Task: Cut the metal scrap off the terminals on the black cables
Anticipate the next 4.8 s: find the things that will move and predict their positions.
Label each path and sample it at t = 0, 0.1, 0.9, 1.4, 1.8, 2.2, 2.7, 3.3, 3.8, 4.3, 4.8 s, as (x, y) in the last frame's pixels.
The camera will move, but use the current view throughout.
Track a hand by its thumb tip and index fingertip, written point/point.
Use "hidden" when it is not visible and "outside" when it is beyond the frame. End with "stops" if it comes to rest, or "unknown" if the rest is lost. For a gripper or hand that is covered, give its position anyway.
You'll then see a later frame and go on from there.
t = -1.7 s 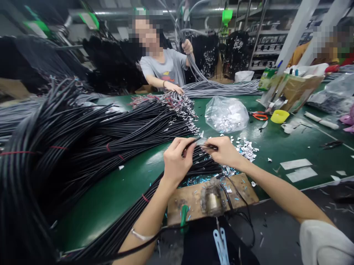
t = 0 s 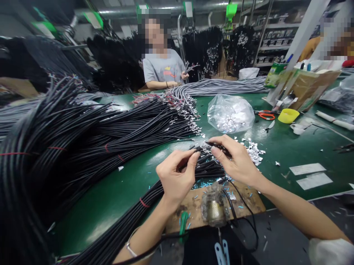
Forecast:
black thread snips: (220, 148) (222, 150) (224, 151) (227, 154) (233, 155) (229, 161) (233, 161) (229, 153) (210, 154) (226, 152) (229, 152)
black cable with terminals: (194, 151) (194, 151) (197, 154) (202, 160) (203, 161) (201, 160) (205, 159) (201, 155) (195, 157) (198, 154) (200, 156)
left hand: (197, 156)/(197, 152) (197, 157)/(197, 153) (201, 153)/(201, 168) (208, 160)/(201, 169) (210, 163)/(209, 170) (207, 158)/(206, 172) (210, 159)/(201, 166) (203, 160)/(205, 157) (197, 158)/(198, 157) (199, 157)/(202, 155) (201, 158)/(205, 157)
right hand: (212, 149)/(208, 142) (212, 150)/(206, 147) (210, 157)/(207, 146) (210, 153)/(209, 153) (210, 155)/(213, 150) (212, 156)/(207, 144) (213, 159)/(209, 153) (211, 154)/(207, 151) (207, 159)/(211, 149) (212, 152)/(211, 150) (210, 154)/(208, 153)

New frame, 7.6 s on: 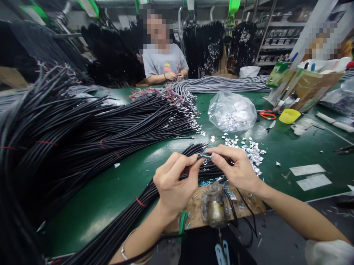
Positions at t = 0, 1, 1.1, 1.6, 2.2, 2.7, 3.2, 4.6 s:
black thread snips: (224, 158) (230, 146) (227, 147) (226, 164) (228, 144) (240, 150) (234, 154) (233, 156)
black cable with terminals: (197, 158) (208, 160) (208, 161) (203, 161) (208, 159) (198, 154) (205, 155) (206, 157)
left hand: (199, 160)/(198, 161) (210, 162)/(209, 162) (210, 161)/(208, 161) (207, 157)/(203, 170) (208, 161)/(206, 167) (201, 149)/(202, 160) (206, 158)/(206, 160) (208, 161)/(207, 162)
right hand: (211, 155)/(202, 154) (211, 154)/(214, 157) (213, 153)/(214, 158) (217, 162)/(215, 167) (214, 151)/(215, 159) (222, 145)/(219, 147) (216, 151)/(213, 150) (217, 154)/(216, 154)

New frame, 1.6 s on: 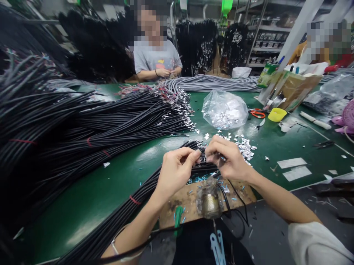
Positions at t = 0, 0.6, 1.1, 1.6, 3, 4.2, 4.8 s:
black thread snips: (219, 158) (221, 138) (232, 144) (227, 148) (226, 150) (218, 154) (218, 152)
black cable with terminals: (197, 155) (202, 153) (193, 149) (200, 150) (201, 152) (192, 154) (192, 153)
left hand: (201, 151)/(198, 164) (203, 155)/(201, 161) (195, 144)/(196, 155) (200, 153)/(200, 154) (203, 156)/(202, 156) (190, 156)/(191, 158) (190, 154)/(193, 158)
right hand: (211, 156)/(209, 160) (208, 145)/(209, 153) (216, 139)/(213, 141) (210, 145)/(207, 145) (211, 149)/(210, 149) (207, 152)/(196, 150) (208, 151)/(199, 147)

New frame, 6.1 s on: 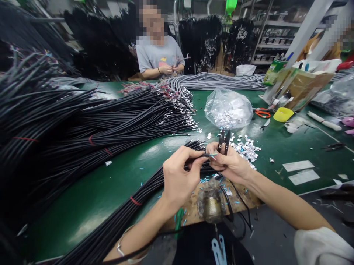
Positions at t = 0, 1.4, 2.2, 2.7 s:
black thread snips: (223, 144) (233, 149) (225, 158) (229, 148)
left hand: (202, 156)/(202, 157) (200, 155)/(200, 168) (199, 154)/(199, 160) (200, 154)/(199, 156)
right hand: (211, 153)/(211, 154) (214, 148)/(212, 145) (213, 158)/(209, 160) (214, 145)/(212, 145)

